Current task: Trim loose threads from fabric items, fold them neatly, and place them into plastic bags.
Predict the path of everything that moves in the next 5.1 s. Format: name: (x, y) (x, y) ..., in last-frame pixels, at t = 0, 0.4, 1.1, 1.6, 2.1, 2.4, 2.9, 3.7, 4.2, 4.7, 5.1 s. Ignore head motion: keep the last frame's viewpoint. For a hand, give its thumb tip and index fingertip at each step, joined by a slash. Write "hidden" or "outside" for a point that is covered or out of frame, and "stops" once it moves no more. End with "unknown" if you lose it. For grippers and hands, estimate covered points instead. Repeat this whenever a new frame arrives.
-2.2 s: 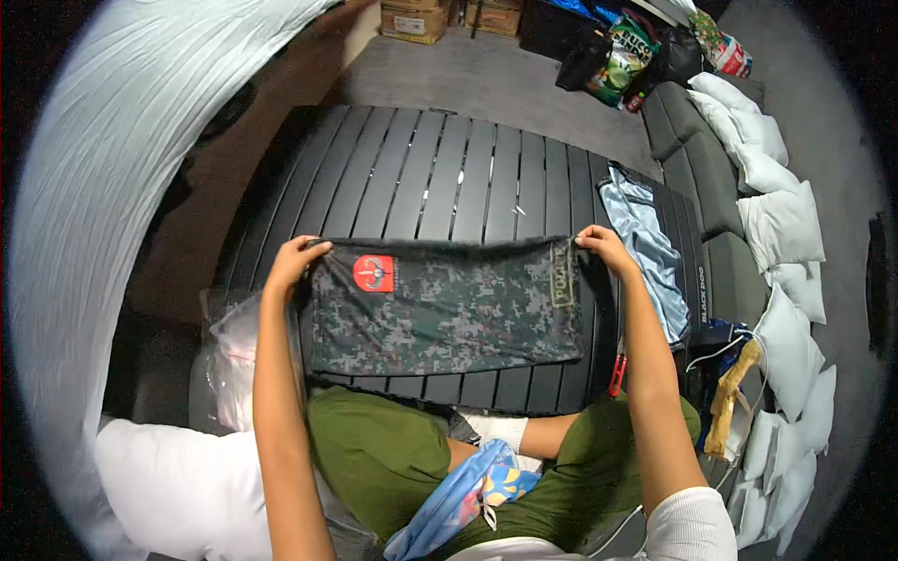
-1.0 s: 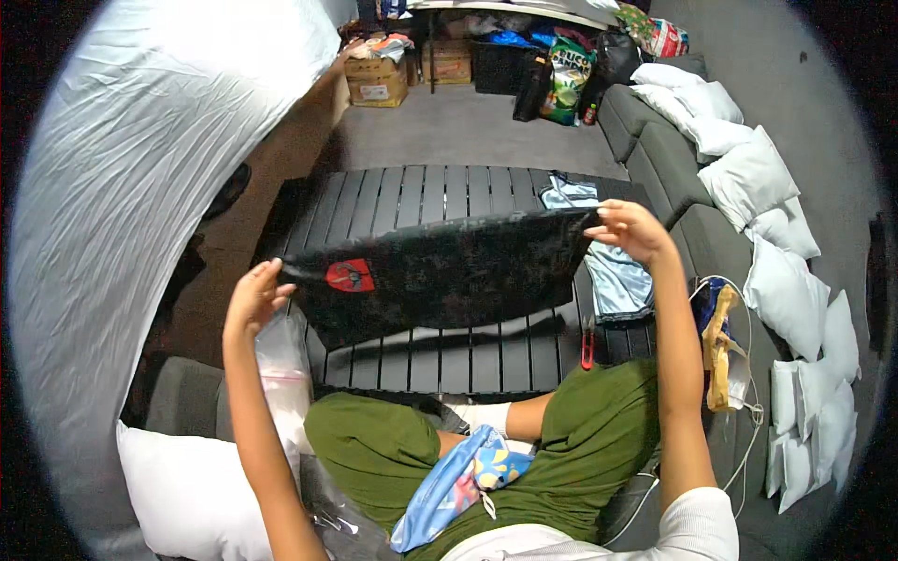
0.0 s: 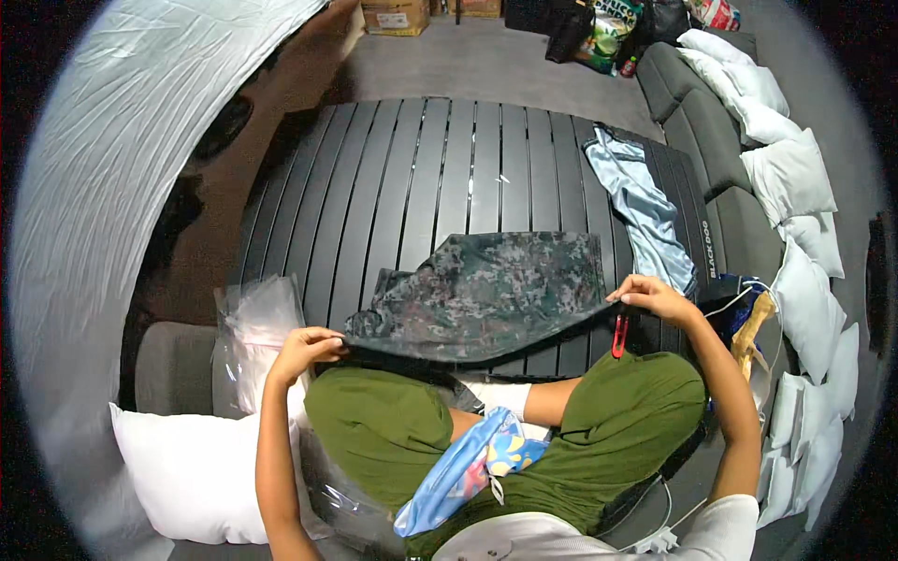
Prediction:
camouflage neck gaiter with red emblem: (480, 297) (479, 229) (478, 289) (476, 262) (474, 258) (474, 258) (476, 324) (485, 326) (483, 293) (528, 276) (505, 267)
left hand: (336, 335)/(340, 334) (309, 203)/(314, 210) (344, 334)/(347, 336) (342, 244)/(339, 246) (347, 239)/(339, 244) (328, 248)/(331, 251) (340, 362)/(340, 358) (348, 338)/(345, 336) (267, 298)/(267, 292) (193, 273)/(196, 276) (210, 276)/(215, 278)
right hand: (626, 296)/(623, 297) (644, 177)/(637, 172) (630, 298)/(626, 300) (609, 226)/(609, 223) (600, 223)/(605, 218) (611, 221)/(614, 203) (618, 332)/(613, 328) (593, 360)/(585, 338) (664, 267)/(656, 263) (723, 222)/(719, 199) (708, 210)/(703, 208)

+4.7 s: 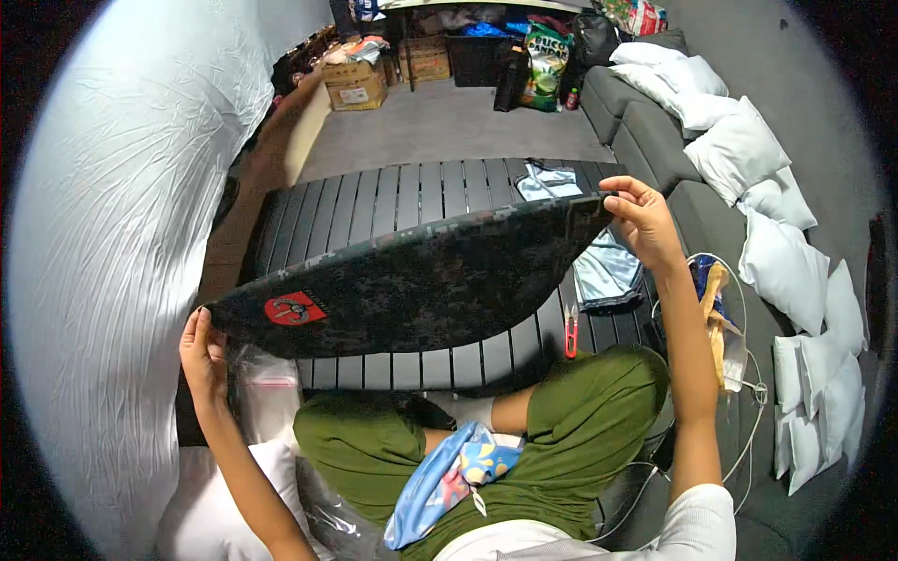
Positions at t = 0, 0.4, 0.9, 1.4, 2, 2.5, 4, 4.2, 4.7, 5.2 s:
camouflage neck gaiter with red emblem: (428, 280) (415, 279) (407, 287) (401, 251) (415, 296) (422, 288) (416, 295) (484, 250) (439, 284) (430, 311)
left hand: (200, 310)/(203, 312) (213, 313)/(216, 315) (267, 273)/(270, 277) (276, 309)/(279, 307) (301, 301)/(306, 306) (313, 284)/(310, 290) (490, 250)/(492, 259) (472, 205)/(484, 213) (317, 281)/(328, 282) (324, 319)/(317, 317)
right hand: (608, 202)/(602, 184) (597, 198)/(595, 198) (537, 206)/(537, 208) (557, 253)/(546, 248) (524, 242)/(529, 251) (525, 239)/(535, 246) (503, 284)/(499, 279) (536, 295)/(491, 303) (539, 278)/(527, 270) (542, 281)/(550, 280)

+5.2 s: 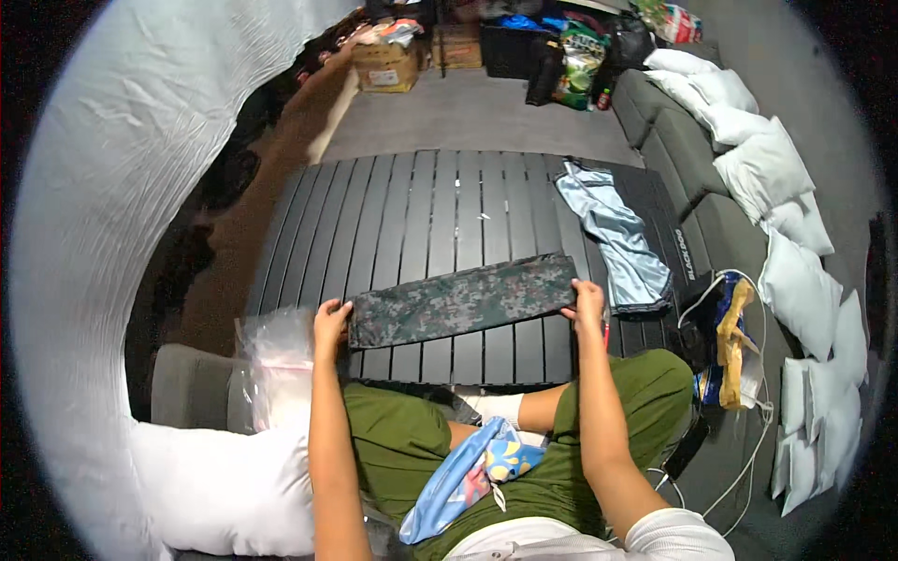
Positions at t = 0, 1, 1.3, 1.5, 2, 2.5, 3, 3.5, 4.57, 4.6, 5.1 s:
camouflage neck gaiter with red emblem: (463, 302) (463, 302) (455, 304) (453, 305) (467, 302) (432, 307) (414, 308) (413, 310) (426, 335) (427, 337) (417, 330)
left hand: (352, 302)/(344, 299) (356, 301)/(352, 302) (353, 295)/(350, 293) (358, 300)/(357, 296) (359, 300)/(349, 289) (497, 278)/(510, 281) (374, 297)/(379, 300) (360, 296)/(351, 295) (379, 289)/(373, 287) (386, 287)/(380, 284) (425, 306)/(416, 287)
right hand: (577, 280)/(584, 279) (568, 257)/(572, 253) (560, 258)/(563, 246) (546, 270)/(546, 254) (562, 275)/(580, 272) (514, 291)/(520, 271) (561, 270)/(557, 254) (533, 289)/(532, 280) (451, 373)/(455, 344) (453, 381)/(456, 352) (458, 388)/(441, 357)

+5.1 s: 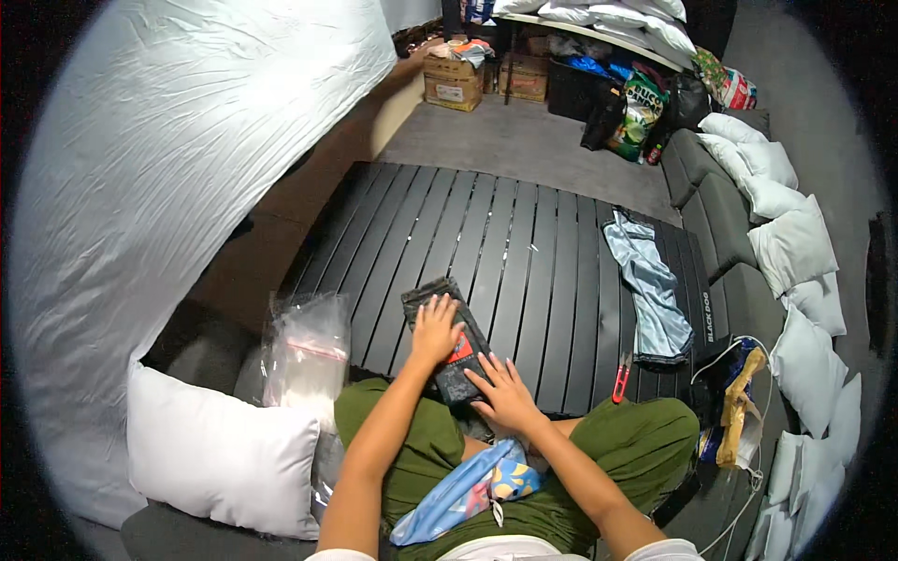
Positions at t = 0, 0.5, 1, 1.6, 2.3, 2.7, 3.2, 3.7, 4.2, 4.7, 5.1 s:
camouflage neck gaiter with red emblem: (449, 341) (467, 341) (477, 339) (481, 339) (484, 329) (485, 327) (490, 334) (495, 340) (497, 336) (492, 346) (498, 340)
left hand: (460, 320)/(455, 300) (473, 317)/(485, 295) (462, 392)/(472, 365) (457, 314)/(454, 322) (482, 334)/(480, 310) (474, 361)/(479, 322) (467, 324)/(467, 308) (471, 361)/(474, 338) (463, 358)/(462, 348) (457, 369)/(462, 356) (463, 367)/(459, 355)
right hand: (477, 404)/(469, 371) (483, 415)/(480, 385) (492, 368)/(496, 363) (508, 314)/(515, 304) (494, 332)/(492, 312) (508, 357)/(499, 328) (522, 330)/(519, 304) (534, 360)/(540, 340) (519, 370)/(519, 362) (502, 391)/(503, 375) (524, 375)/(523, 362)

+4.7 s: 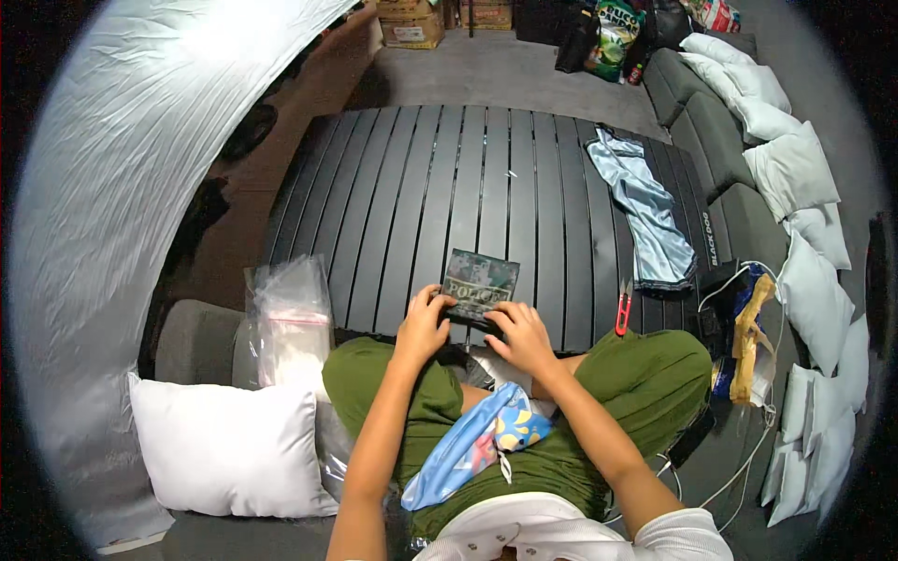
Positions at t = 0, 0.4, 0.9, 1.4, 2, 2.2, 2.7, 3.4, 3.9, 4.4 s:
camouflage neck gaiter with red emblem: (478, 286) (484, 279) (488, 278) (489, 253) (488, 260) (488, 261) (490, 257) (485, 270) (485, 280) (487, 280)
left hand: (445, 316)/(447, 301) (451, 312)/(445, 300) (457, 302)/(459, 290) (472, 207)/(468, 212) (478, 193)/(474, 189) (482, 198)/(476, 195) (479, 203)/(476, 196) (453, 274)/(458, 265) (451, 310)/(454, 296) (468, 311)/(464, 292)
right hand: (496, 334)/(494, 317) (517, 314)/(514, 300) (510, 314)/(510, 294) (515, 211)/(513, 208) (516, 196)/(520, 199) (518, 194)/(521, 190) (515, 209)/(529, 213) (522, 280)/(519, 267) (527, 304)/(523, 296) (504, 320)/(514, 310)

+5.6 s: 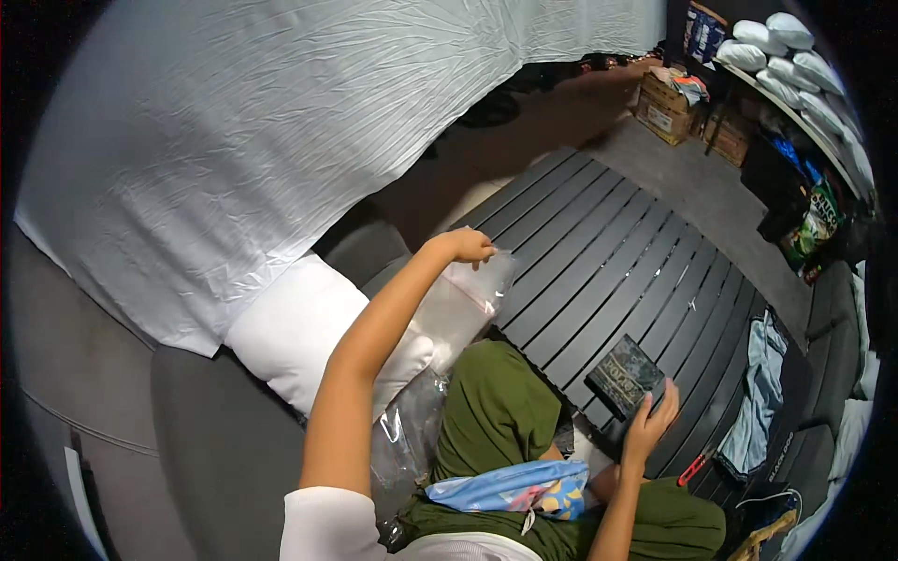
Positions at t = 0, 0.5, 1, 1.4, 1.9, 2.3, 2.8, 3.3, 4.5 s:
single clear plastic bag: hidden hidden (453, 307) (451, 303) (454, 297) (452, 282) (593, 375) (622, 469) (628, 483)
left hand: (494, 249)/(486, 254) (471, 281)/(477, 286) (471, 294)/(472, 289) (475, 275)/(478, 272) (475, 257)/(482, 252) (488, 223)/(490, 224) (619, 329)/(615, 336) (658, 450)/(657, 452) (648, 449)/(669, 443)
right hand: (646, 391)/(662, 377) (469, 284)/(474, 264) (481, 299)/(479, 291) (490, 300)/(489, 287) (497, 305)/(499, 283) (507, 291)/(527, 251) (635, 388)/(652, 326) (637, 479)/(647, 467) (630, 481)/(656, 463)

